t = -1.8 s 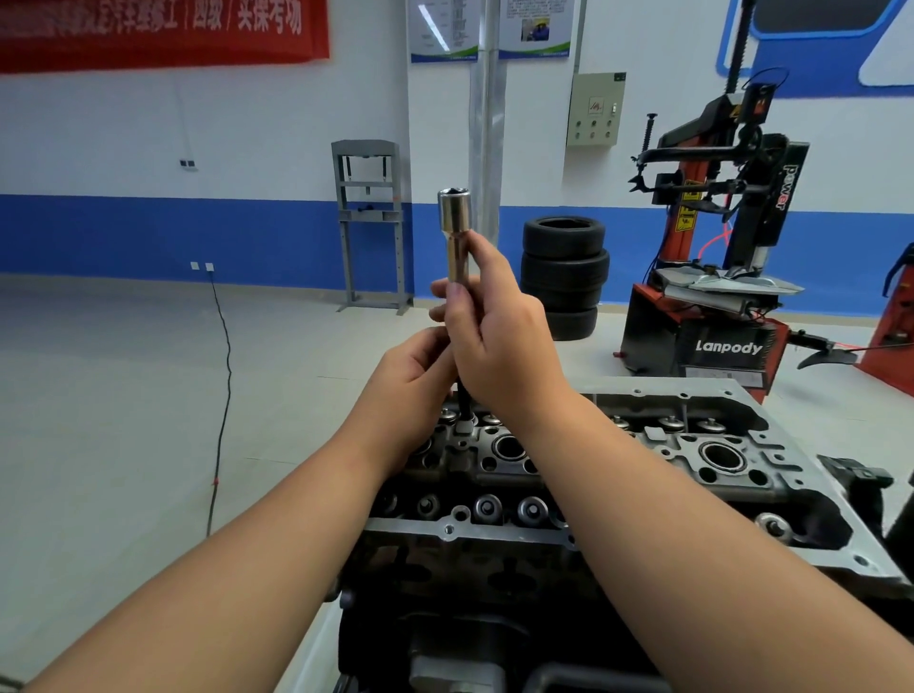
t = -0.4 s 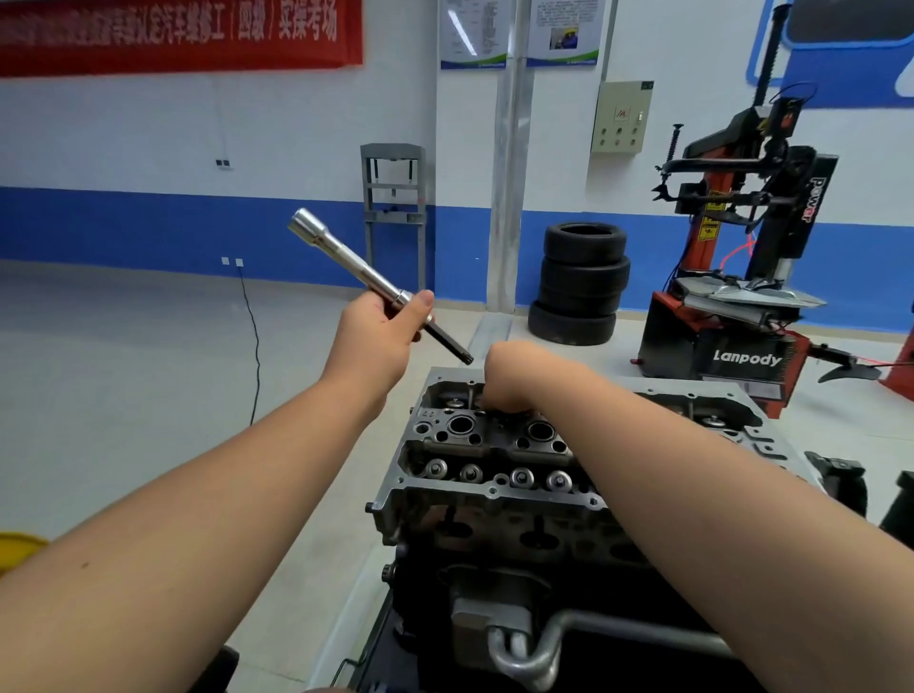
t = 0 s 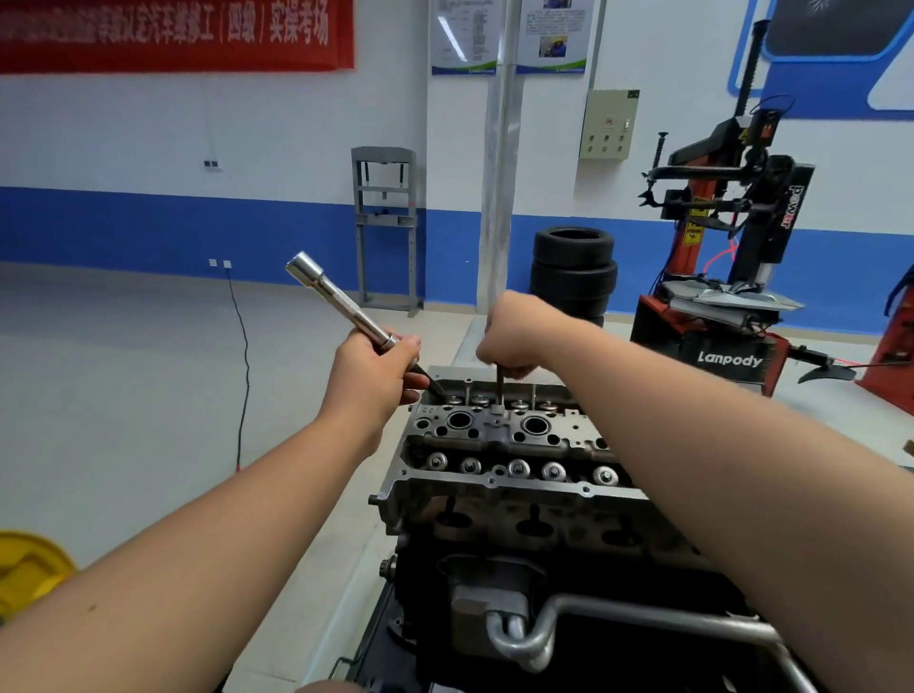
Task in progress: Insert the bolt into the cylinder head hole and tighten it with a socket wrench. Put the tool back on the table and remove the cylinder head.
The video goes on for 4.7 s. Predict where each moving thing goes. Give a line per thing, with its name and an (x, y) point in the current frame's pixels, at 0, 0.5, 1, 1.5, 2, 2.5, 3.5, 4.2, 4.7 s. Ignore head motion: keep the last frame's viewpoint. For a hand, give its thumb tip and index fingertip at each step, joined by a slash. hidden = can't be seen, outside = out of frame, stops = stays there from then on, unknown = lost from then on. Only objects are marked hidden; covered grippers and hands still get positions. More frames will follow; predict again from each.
chrome socket extension bar: (340, 300) (497, 275) outside outside outside outside outside outside outside
black and chrome bit socket: (420, 374) (593, 370) outside outside outside outside outside outside outside
long dark cylinder head bolt: (500, 384) (724, 370) outside outside outside stops
left hand: (405, 338)/(404, 344) (580, 334)/(582, 336) outside outside outside outside outside outside outside
right hand: (497, 350)/(500, 355) (761, 328)/(768, 317) unknown

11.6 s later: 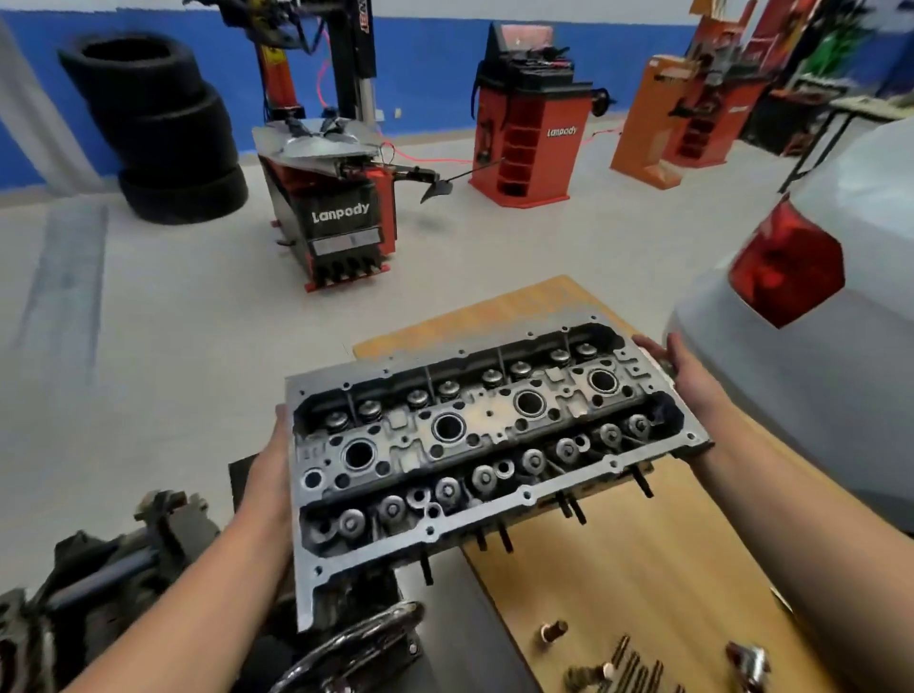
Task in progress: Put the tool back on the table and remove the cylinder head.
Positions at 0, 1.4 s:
aluminum cylinder head: (490, 443) (546, 466)
left hand: (290, 398)/(329, 427) (422, 440)/(445, 462)
right hand: (667, 337)/(633, 351) (651, 376)/(624, 392)

